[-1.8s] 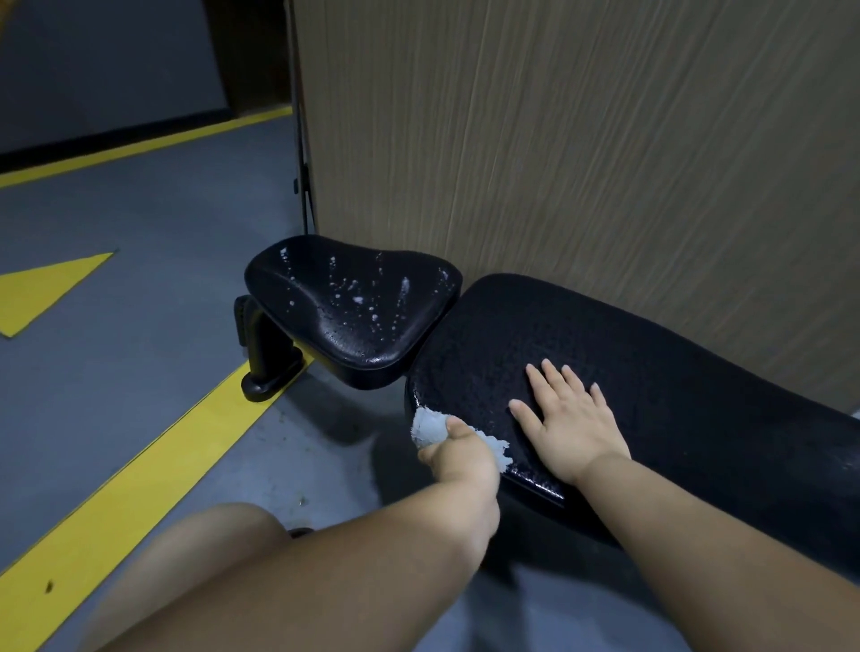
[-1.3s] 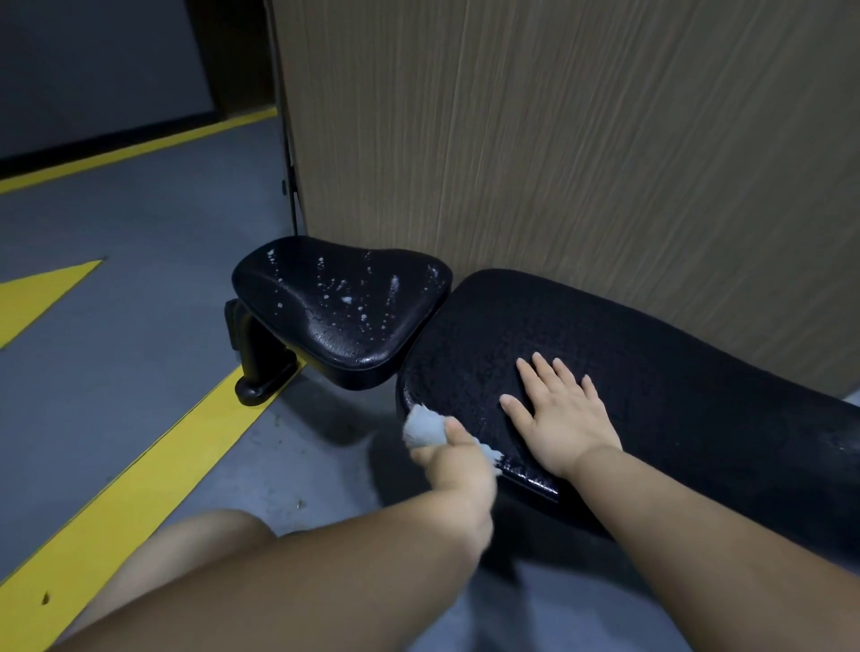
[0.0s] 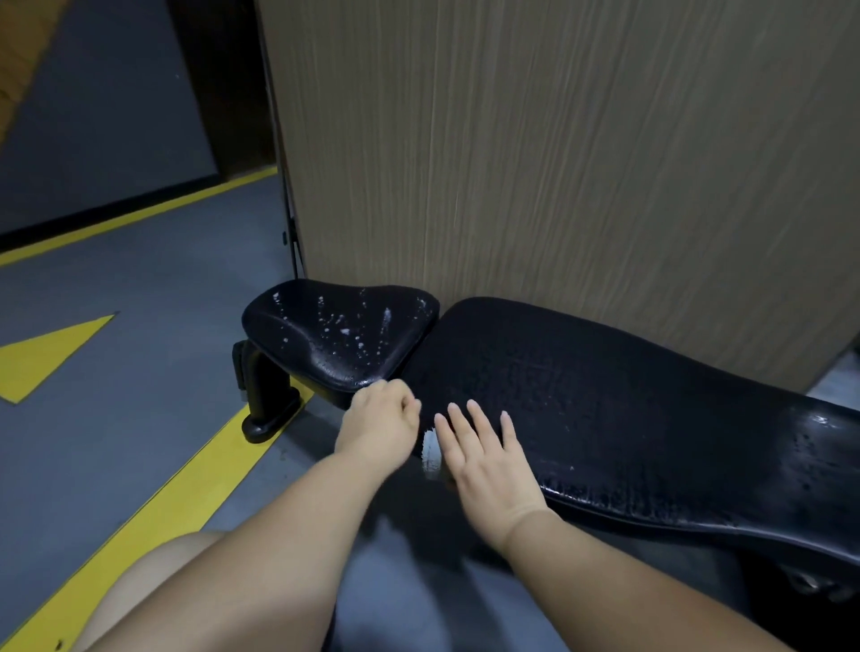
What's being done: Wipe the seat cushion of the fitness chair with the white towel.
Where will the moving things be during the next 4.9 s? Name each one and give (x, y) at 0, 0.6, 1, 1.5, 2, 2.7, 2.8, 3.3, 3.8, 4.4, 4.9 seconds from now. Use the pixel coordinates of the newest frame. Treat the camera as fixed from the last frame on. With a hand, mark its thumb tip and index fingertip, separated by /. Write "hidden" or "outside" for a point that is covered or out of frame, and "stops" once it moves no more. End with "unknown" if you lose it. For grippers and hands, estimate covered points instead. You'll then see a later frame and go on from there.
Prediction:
small pale blue-white towel: (435, 453) (594, 505) (508, 482) (656, 520) (565, 508) (645, 516) (610, 513) (680, 527) (742, 532) (775, 538) (714, 526)
left hand: (412, 392)/(410, 406) (487, 414)/(488, 382) (487, 411)/(488, 384) (491, 414)/(489, 385) (491, 417)/(488, 384) (493, 415)/(490, 383) (492, 415)/(489, 383) (601, 462)/(590, 419) (618, 459)/(604, 417) stops
right hand: (460, 495)/(451, 425) (594, 535)/(603, 463) (538, 516)/(524, 437) (669, 568)/(664, 471) (601, 513)/(569, 459) (664, 540)/(649, 466) (627, 519)/(605, 463) (703, 560)/(675, 468) (745, 590)/(740, 482) (781, 594)/(776, 493) (699, 587)/(710, 467)

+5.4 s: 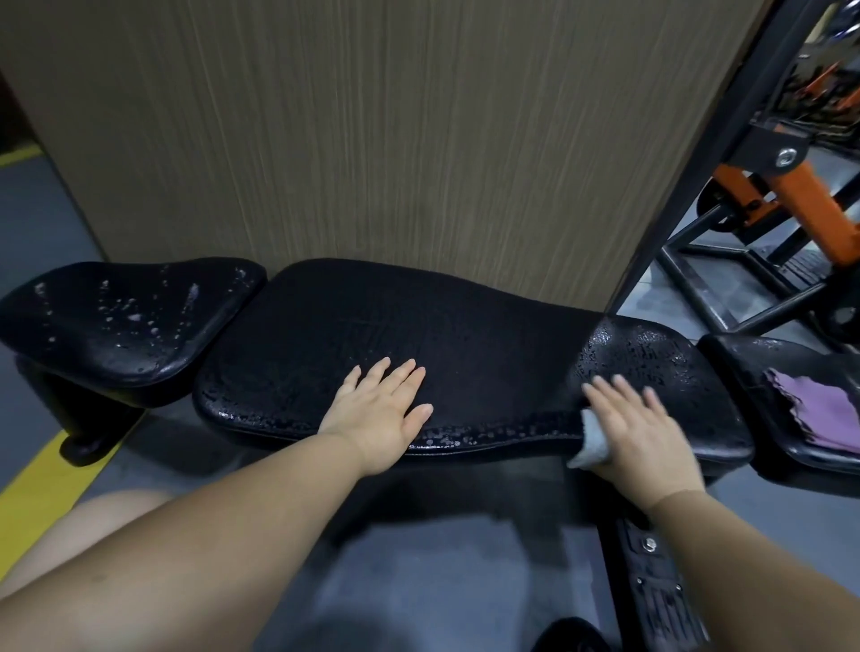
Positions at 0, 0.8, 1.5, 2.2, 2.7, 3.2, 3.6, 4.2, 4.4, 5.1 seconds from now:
small pale blue-white towel: (593, 440) (546, 440) (611, 445) (655, 453) (611, 451) (713, 446) (709, 444) (725, 435) (725, 429) (704, 379)
left hand: (425, 401)/(420, 362) (425, 400)/(420, 361) (426, 400)/(422, 361) (532, 411)/(527, 368) (534, 411)/(529, 367) (534, 410)/(531, 368) (538, 409)/(529, 367) (535, 409)/(529, 365) (553, 408)/(530, 367) (551, 402)/(551, 357)
right hand: (594, 488)/(590, 396) (559, 474)/(538, 397) (604, 479)/(610, 394) (649, 497)/(654, 407) (607, 489)/(603, 400) (669, 479)/(704, 403) (667, 480)/(726, 424) (691, 432)/(724, 453) (712, 428)/(726, 444) (684, 378)/(705, 375)

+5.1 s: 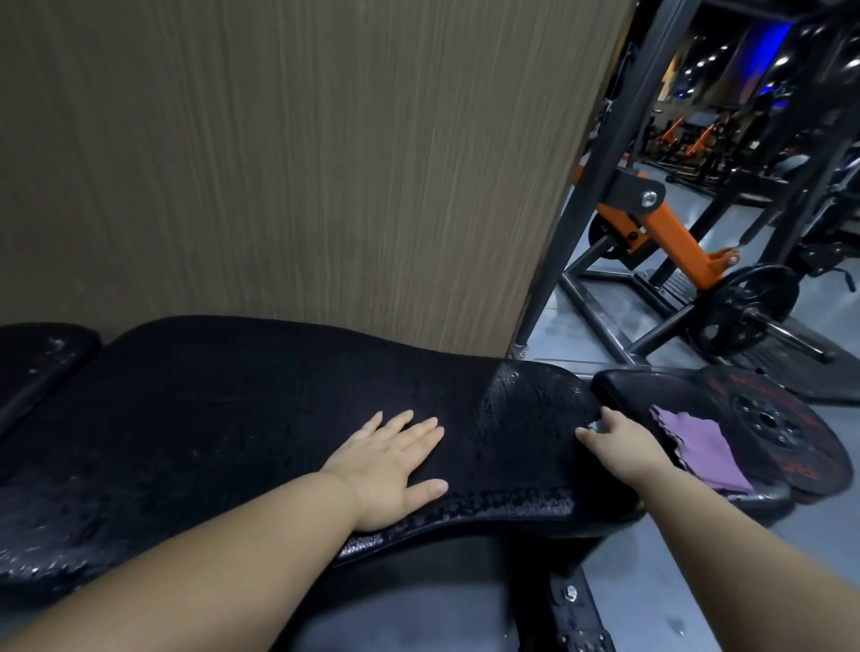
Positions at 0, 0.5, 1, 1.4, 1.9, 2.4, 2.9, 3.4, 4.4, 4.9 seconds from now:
small pale blue-white towel: (597, 426) (600, 427) (603, 428) (603, 426) (604, 428) (604, 431) (595, 412) (586, 400) (575, 388) (569, 375)
left hand: (442, 478)/(442, 421) (449, 462)/(452, 410) stops
right hand: (578, 428)/(599, 420) (556, 374)/(570, 380) (587, 420)/(603, 440) (580, 416)/(600, 436) (566, 372)/(582, 379) (605, 433)/(611, 456) (604, 410)/(600, 385) (597, 403)/(593, 410) (579, 387)/(579, 392) (574, 372)/(575, 384)

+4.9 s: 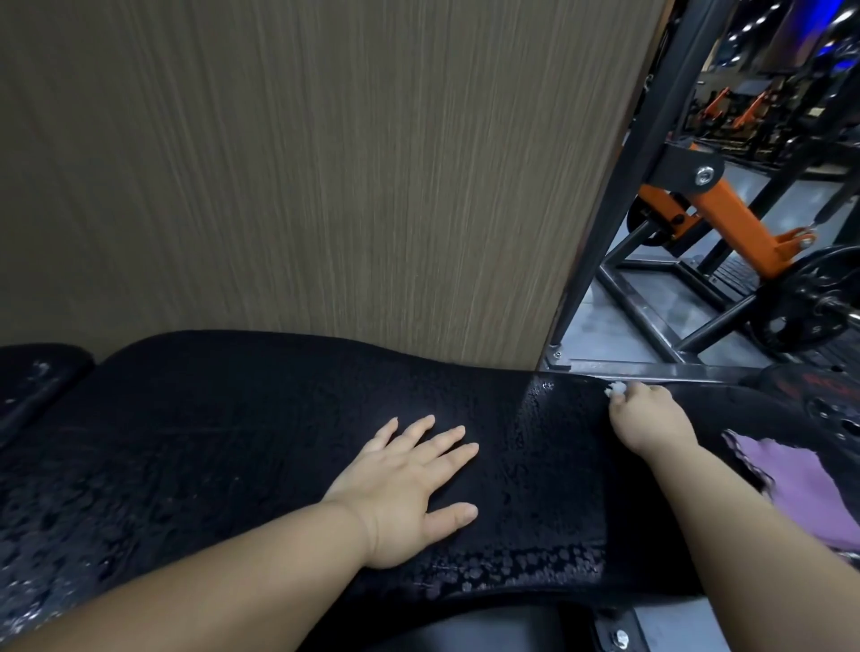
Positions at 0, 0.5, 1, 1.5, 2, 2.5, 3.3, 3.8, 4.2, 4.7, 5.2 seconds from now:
left hand: (473, 503)/(477, 436) (474, 504)/(477, 435) (474, 502)/(477, 433) (461, 472)/(466, 422) (333, 451)/(356, 394) (341, 451)/(350, 394) (257, 449)/(268, 390) (253, 451)/(265, 392) (216, 449)/(227, 390) (216, 446)/(227, 389) (183, 434)/(194, 381)
right hand: (622, 387)/(623, 400) (629, 395)/(624, 412) (523, 355)/(530, 371) (558, 357)/(570, 364) (549, 359)/(563, 371) (405, 345)/(420, 364) (376, 338)/(399, 349) (360, 339)/(383, 349) (412, 344)/(437, 359) (246, 327)/(273, 333) (354, 338)/(379, 349)

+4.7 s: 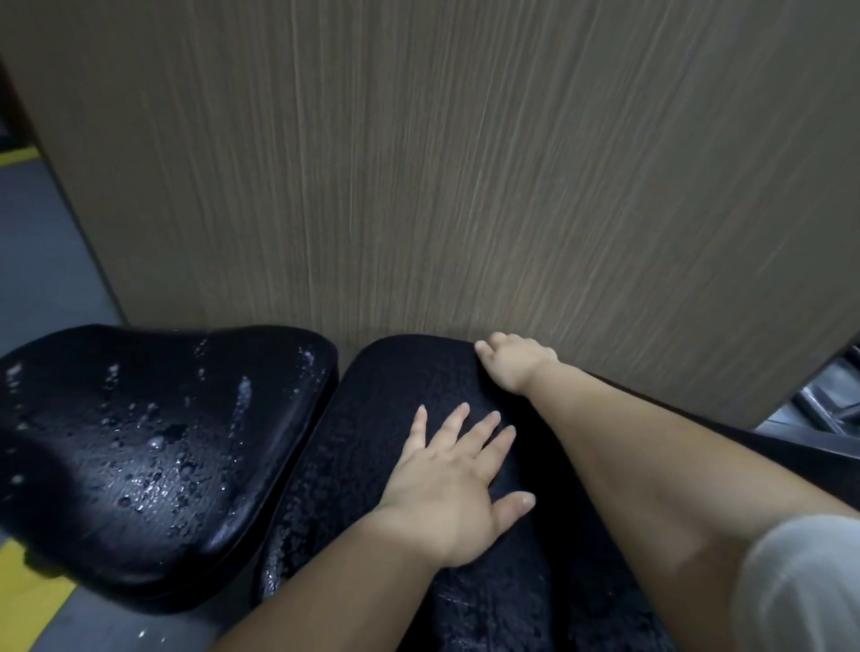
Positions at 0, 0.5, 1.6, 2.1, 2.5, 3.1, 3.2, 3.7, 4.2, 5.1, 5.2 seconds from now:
small pale blue-white towel: hidden hidden (520, 352) (428, 353) (353, 353) (413, 336) (374, 342) (426, 339) (397, 354) outside outside
left hand: (531, 488)/(511, 417) (492, 466)/(476, 403) (446, 453)/(433, 393) (442, 457)/(429, 395) (441, 455)/(429, 393) (433, 458)/(421, 396) (433, 458)/(422, 396) (431, 459)/(420, 397) (399, 480)/(381, 411) (324, 592)/(319, 508) (323, 575)/(319, 499)
right hand: (481, 341)/(491, 348) (599, 372)/(607, 385) (505, 345)/(520, 361) (433, 332)/(445, 336) (352, 341)/(362, 366) (411, 328)/(417, 337) (374, 332)/(378, 340) (421, 333)/(421, 329) (394, 377)/(375, 350) outside outside

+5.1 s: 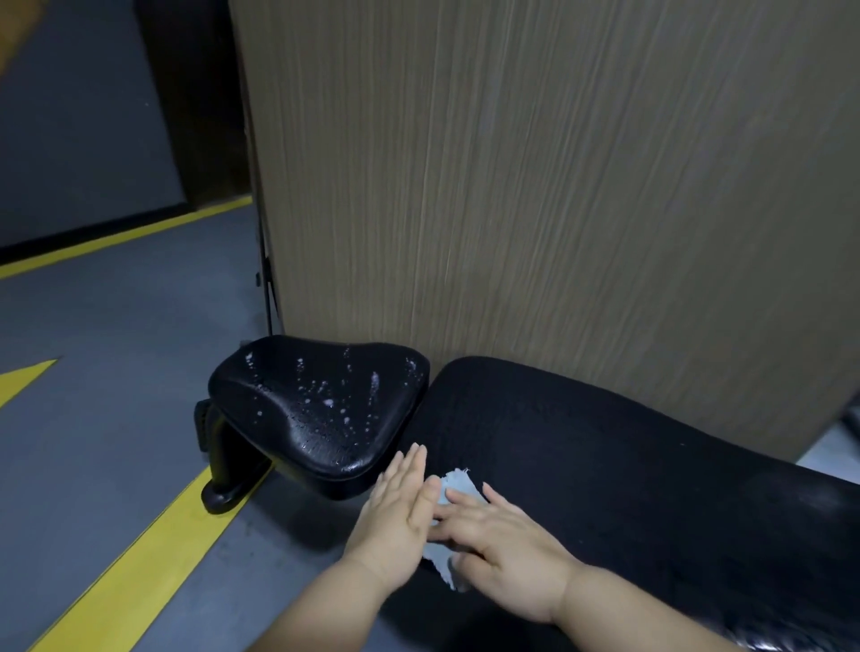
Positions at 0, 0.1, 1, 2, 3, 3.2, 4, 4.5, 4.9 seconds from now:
small pale blue-white towel: (454, 518) (455, 508) (504, 387) (526, 545) (568, 387) (574, 382) (608, 577) (630, 471) (632, 413)
left hand: (432, 477)/(427, 441) (432, 470)/(426, 437) (465, 451)/(448, 414) (480, 454)/(458, 422) (534, 453)/(508, 414) (530, 454)/(509, 413) (577, 506)/(560, 463) (604, 501)/(588, 457) (615, 492)/(599, 448)
right hand: (454, 549)/(411, 524) (437, 535)/(418, 523) (503, 396)/(498, 372) (537, 578)/(514, 530) (579, 393)/(574, 374) (583, 387)/(581, 372) (625, 617)/(598, 567) (630, 489)/(616, 451) (644, 423)/(637, 400)

